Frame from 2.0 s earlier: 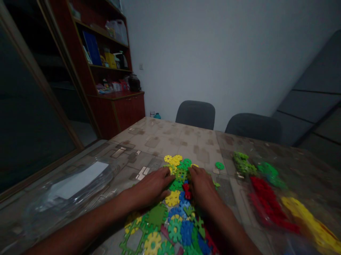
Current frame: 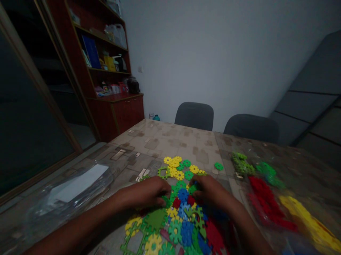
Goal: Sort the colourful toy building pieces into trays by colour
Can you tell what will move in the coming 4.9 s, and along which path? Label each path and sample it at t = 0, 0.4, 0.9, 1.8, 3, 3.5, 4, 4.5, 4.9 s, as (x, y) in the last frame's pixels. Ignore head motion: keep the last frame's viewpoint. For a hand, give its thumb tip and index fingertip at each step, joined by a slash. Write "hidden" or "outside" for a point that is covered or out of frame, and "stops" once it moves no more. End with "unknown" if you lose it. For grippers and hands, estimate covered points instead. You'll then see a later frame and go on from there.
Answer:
bunch of green gear pieces: (174, 191) (168, 196) (168, 197) (180, 184) (268, 171) hidden hidden hidden hidden
bunch of blue gear pieces: (188, 232) (188, 232) (188, 232) (188, 232) (188, 232) (188, 232) (186, 233) (203, 236) (202, 237)
red toothed square plate: (214, 234) (214, 234) (214, 234) (214, 234) (214, 234) (208, 219) (203, 204) stops
left hand: (161, 205)/(164, 203) (161, 203)/(166, 201) (162, 205)/(168, 195) (177, 192)/(171, 183) (167, 172)/(168, 172) (164, 209)/(181, 194) (167, 213)/(173, 204) (165, 206)/(173, 200) (166, 223)/(180, 211)
right hand: (197, 195)/(191, 188) (199, 197)/(193, 187) (203, 198)/(198, 189) (182, 187)/(180, 180) (278, 153)/(270, 156) (197, 225)/(184, 197) outside/(179, 221) (196, 203)/(188, 198) (212, 246)/(197, 237)

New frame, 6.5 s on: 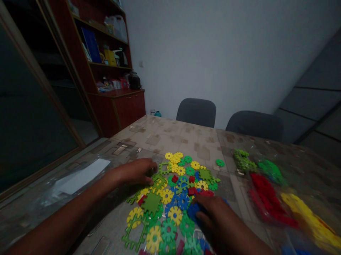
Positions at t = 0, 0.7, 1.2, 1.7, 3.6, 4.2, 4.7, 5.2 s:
bunch of blue gear pieces: (194, 211) hidden hidden outside hidden hidden hidden hidden
left hand: (149, 183)/(155, 175) (168, 204)/(168, 202) (169, 210)/(176, 207) (164, 217)/(177, 209) unknown
right hand: (200, 219)/(192, 216) outside unknown

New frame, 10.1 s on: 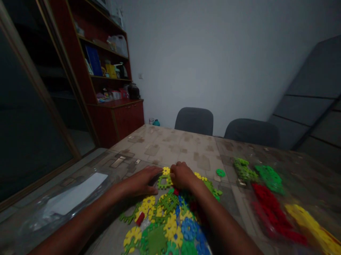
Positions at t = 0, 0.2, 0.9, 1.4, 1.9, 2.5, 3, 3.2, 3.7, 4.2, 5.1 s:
stack of yellow gear pieces: hidden hidden hidden hidden (177, 221) (181, 219) (174, 202) (174, 203) (184, 212) (196, 206) (302, 215)
left hand: (154, 194)/(164, 173) (158, 188)/(164, 175) (165, 182)/(168, 183) (162, 178)/(161, 185) (169, 225)/(178, 214) (174, 218)/(171, 213) (173, 202)/(168, 200) (173, 202)/(168, 200) (175, 211)/(172, 206) (181, 216)/(180, 213) (176, 212)/(177, 213)
right hand: (167, 177)/(169, 173) (176, 198)/(173, 205) unknown

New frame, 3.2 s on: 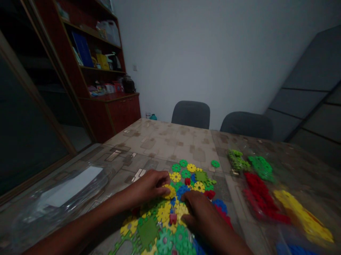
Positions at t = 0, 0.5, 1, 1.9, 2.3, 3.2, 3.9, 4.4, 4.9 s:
stack of yellow gear pieces: (169, 192) (179, 200) (190, 194) (287, 199) hidden hidden hidden hidden hidden
red toothed square plate: hidden hidden hidden (222, 221) (208, 218) (182, 211) (211, 221) (248, 201) (277, 186)
left hand: (168, 192)/(163, 190) (170, 200)/(167, 195) (175, 203)/(175, 201) (171, 200)/(172, 201) (165, 230)/(179, 210) (164, 203)/(172, 196) (142, 195)/(153, 186) (145, 206)/(158, 194) (146, 204)/(159, 193)
right hand: (189, 219)/(182, 205) (186, 210)/(184, 200) (192, 201)/(185, 193) (287, 194)/(276, 190) (211, 238)/(198, 210) (183, 225)/(182, 202) (216, 222)/(203, 211) unknown

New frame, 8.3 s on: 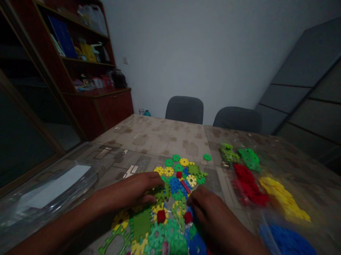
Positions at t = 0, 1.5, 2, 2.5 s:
small red cube connector: (188, 217) (253, 172) hidden hidden
small red cube connector: (161, 217) (163, 208) (169, 205) (175, 216)
left hand: (155, 201)/(164, 193) (163, 214)/(161, 210) (169, 213)/(163, 205) (174, 228)/(168, 219)
right hand: (195, 206)/(189, 210) (252, 171)/(253, 175) (239, 176)/(233, 177) (178, 226)/(175, 218)

